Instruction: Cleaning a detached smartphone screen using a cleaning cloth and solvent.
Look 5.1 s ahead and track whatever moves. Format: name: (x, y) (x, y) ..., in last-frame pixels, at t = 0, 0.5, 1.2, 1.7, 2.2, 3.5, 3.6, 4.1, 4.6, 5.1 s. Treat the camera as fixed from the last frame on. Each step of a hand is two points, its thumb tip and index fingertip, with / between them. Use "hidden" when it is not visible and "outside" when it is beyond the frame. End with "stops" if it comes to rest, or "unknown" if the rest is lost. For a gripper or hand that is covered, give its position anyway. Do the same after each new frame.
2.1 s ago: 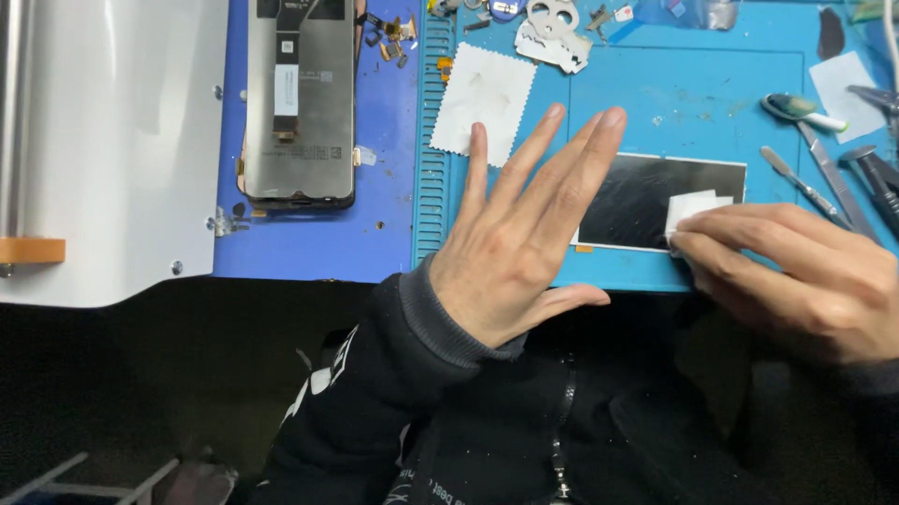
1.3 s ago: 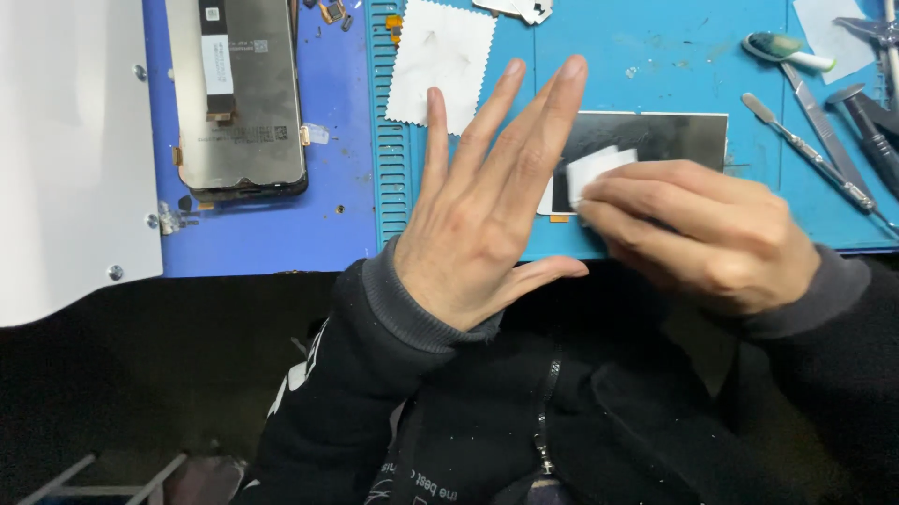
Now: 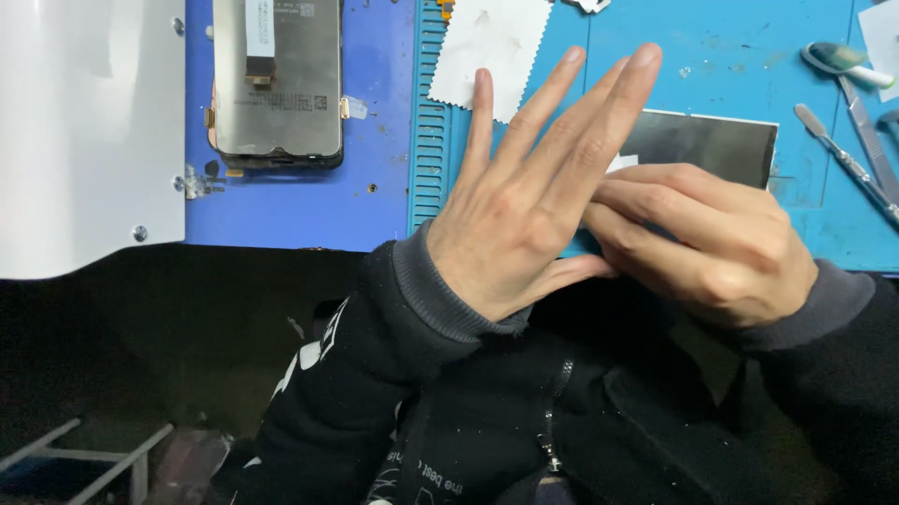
folded white cleaning cloth: (622, 166) (673, 167) (630, 155) (637, 140) (643, 139) (697, 108) (655, 107) (663, 116) (638, 97) (645, 94)
left hand: (607, 284)/(630, 87) (603, 291)/(630, 84) (598, 285)/(629, 89) (597, 283)/(624, 95) (598, 286)/(628, 93) (605, 291)/(630, 83) (599, 288)/(623, 79) (611, 282)/(595, 63) (611, 279)/(601, 55) (613, 287)/(608, 60)
right hand: (620, 250)/(597, 210) (682, 223)/(652, 180) (630, 226)/(609, 189) (628, 211)/(597, 177) (643, 208)/(612, 174) (683, 173)/(663, 141) (676, 167)/(654, 136) (677, 186)/(643, 138) (646, 179)/(610, 135) (660, 169)/(633, 121)

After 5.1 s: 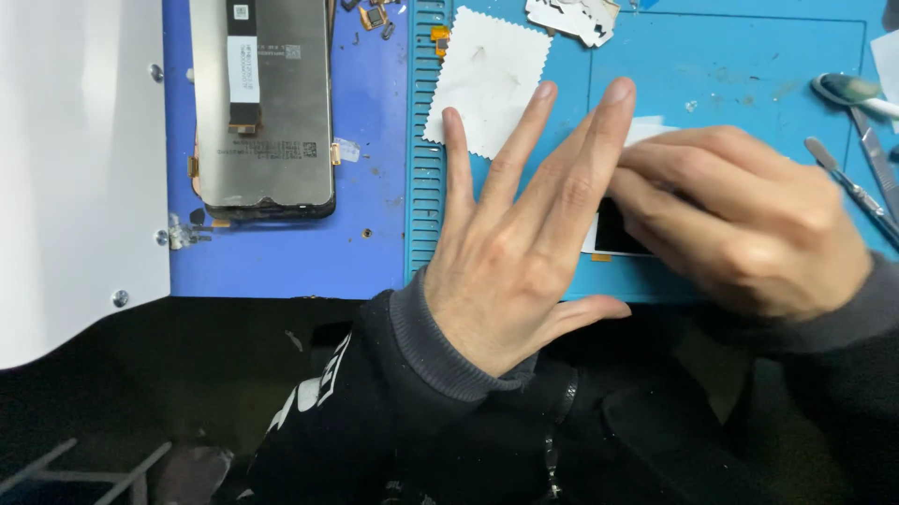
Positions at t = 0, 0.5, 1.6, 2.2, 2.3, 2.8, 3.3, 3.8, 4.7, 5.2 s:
folded white cleaning cloth: (645, 130) (677, 141) (661, 122) (674, 119) (673, 112) (681, 115) (731, 122) (685, 183) (856, 142) (795, 126)
left hand: (614, 325)/(611, 111) (621, 328)/(615, 114) (623, 331)/(615, 113) (617, 329)/(614, 100) (614, 321)/(612, 103) (622, 317)/(618, 101) (634, 311)/(640, 104) (616, 287)/(638, 107) (663, 314)/(668, 146) (652, 322)/(645, 180)
right hand: (661, 206)/(634, 160) (684, 201)/(650, 164) (661, 195)/(624, 159) (673, 192)/(647, 144) (674, 195)/(648, 153) (683, 196)/(652, 143) (731, 194)/(719, 148) (715, 251)/(672, 198) (814, 228)/(819, 171) (780, 220)/(784, 161)

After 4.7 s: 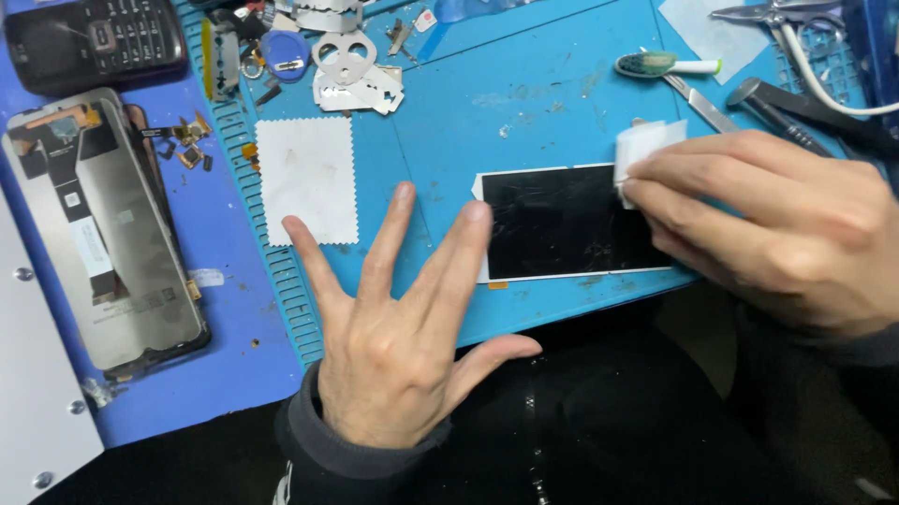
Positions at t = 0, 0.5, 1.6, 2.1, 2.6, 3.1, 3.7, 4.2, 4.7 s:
folded white cleaning cloth: (643, 149) (595, 146) (685, 137) (655, 130) (633, 155) (687, 167) (584, 217) (567, 224) (581, 238)
left hand: (538, 350)/(473, 211) (536, 357)/(482, 234) (537, 353)/(490, 233) (540, 348)/(493, 229) (536, 346)/(489, 231) (540, 352)/(490, 236) (530, 349)/(480, 235) (526, 357)/(477, 248) (525, 351)/(474, 249)
right hand: (646, 231)/(620, 185) (621, 228)/(594, 181) (685, 206)/(668, 165) (666, 222)/(640, 167) (668, 225)/(641, 180) (685, 241)/(665, 192) (622, 302)/(582, 262) (626, 298)/(582, 258) (604, 288)/(569, 262)

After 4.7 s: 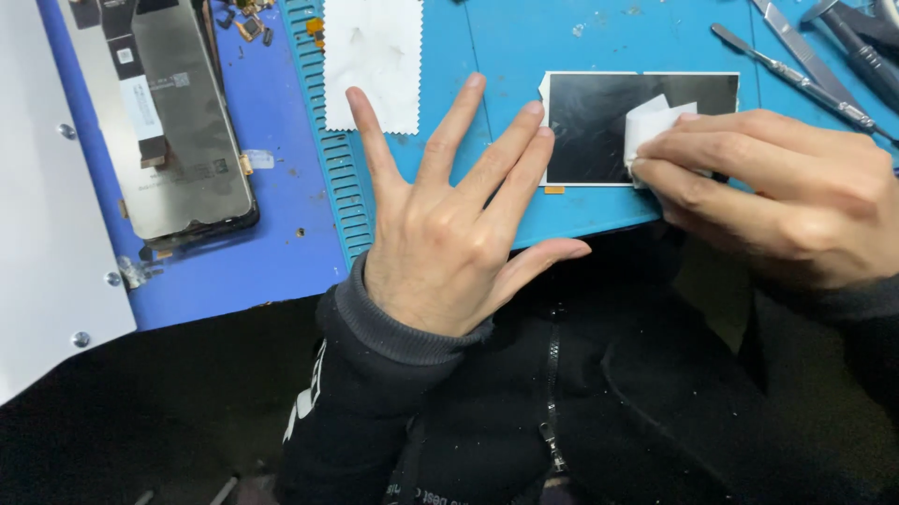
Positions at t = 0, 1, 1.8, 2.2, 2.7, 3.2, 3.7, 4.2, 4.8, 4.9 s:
folded white cleaning cloth: (653, 128) (616, 115) (578, 135) (620, 108) (584, 123) (575, 127) (618, 147) (726, 134) (786, 75) (781, 132)
left hand: (577, 252)/(540, 135) (581, 249)/(548, 136) (578, 256)/(543, 144) (574, 256)/(535, 140) (576, 254)/(536, 140) (568, 252)/(535, 139) (588, 248)/(558, 130) (601, 248)/(572, 128) (604, 244)/(592, 122) (606, 241)/(594, 119)
right hand: (668, 187)/(638, 151) (642, 187)/(609, 153) (626, 196)/(587, 158) (643, 185)/(602, 146) (617, 196)/(578, 158) (612, 191)/(583, 153) (669, 223)/(624, 183) (741, 225)/(714, 176) (780, 158)/(786, 100) (786, 206)/(785, 154)

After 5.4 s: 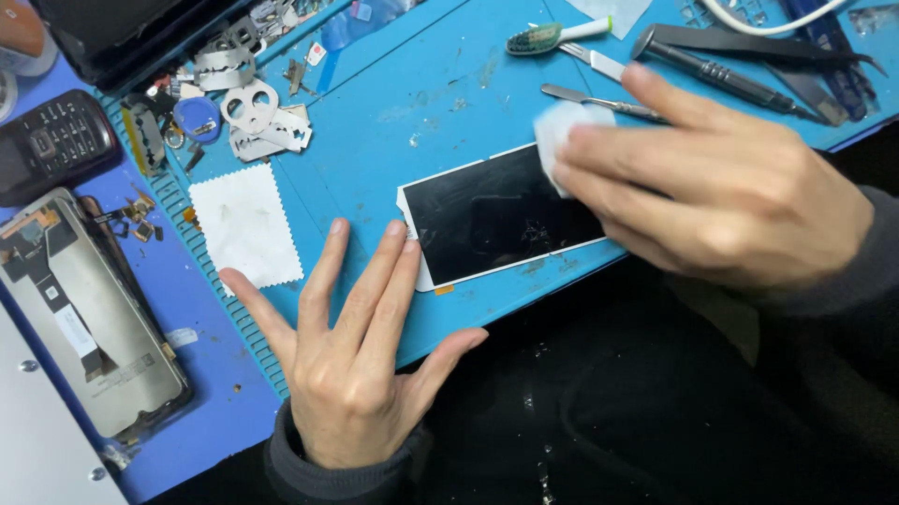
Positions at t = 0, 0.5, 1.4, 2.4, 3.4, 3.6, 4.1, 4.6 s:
folded white cleaning cloth: (567, 135) (554, 160) (594, 160) (507, 156) (439, 241) (437, 191) (435, 209) (424, 192)
right hand: (609, 226)/(570, 188) (556, 300)/(541, 190) (548, 326)/(577, 195) (492, 297)/(503, 177) (464, 384)/(435, 266) (447, 328)/(431, 213) (467, 341)/(433, 263) (448, 310)/(409, 222)

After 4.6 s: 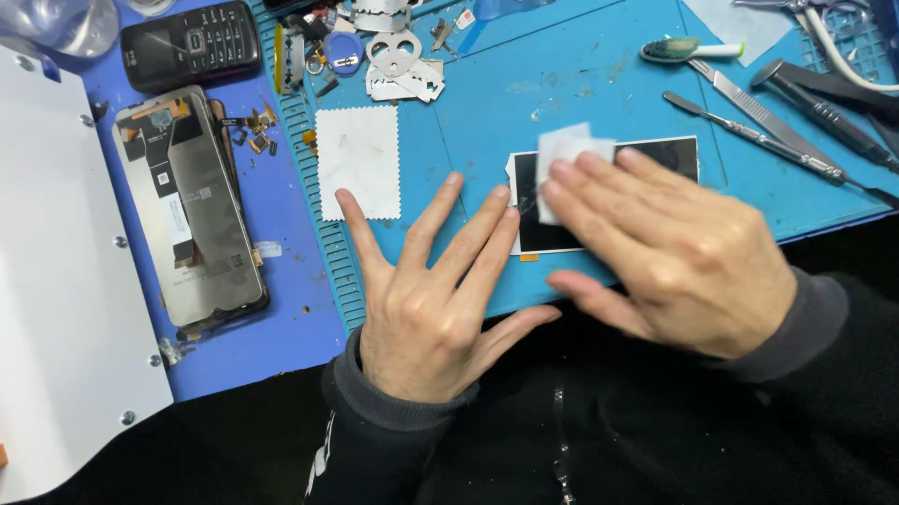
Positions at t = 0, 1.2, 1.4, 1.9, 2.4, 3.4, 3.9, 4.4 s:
folded white cleaning cloth: (570, 159) (684, 146) (612, 201) (636, 192) (686, 180) (610, 22) outside outside
left hand: (548, 317)/(510, 215) (550, 316)/(511, 213) (545, 311)/(503, 209) (552, 307)/(505, 192) (559, 307)/(507, 192) (546, 297)/(487, 187) (540, 293)/(485, 186) (562, 321)/(511, 206)
right hand: (543, 281)/(535, 186) (640, 257)/(644, 175) (595, 300)/(598, 217) (607, 309)/(610, 223) (681, 261)/(676, 204) outside outside outside

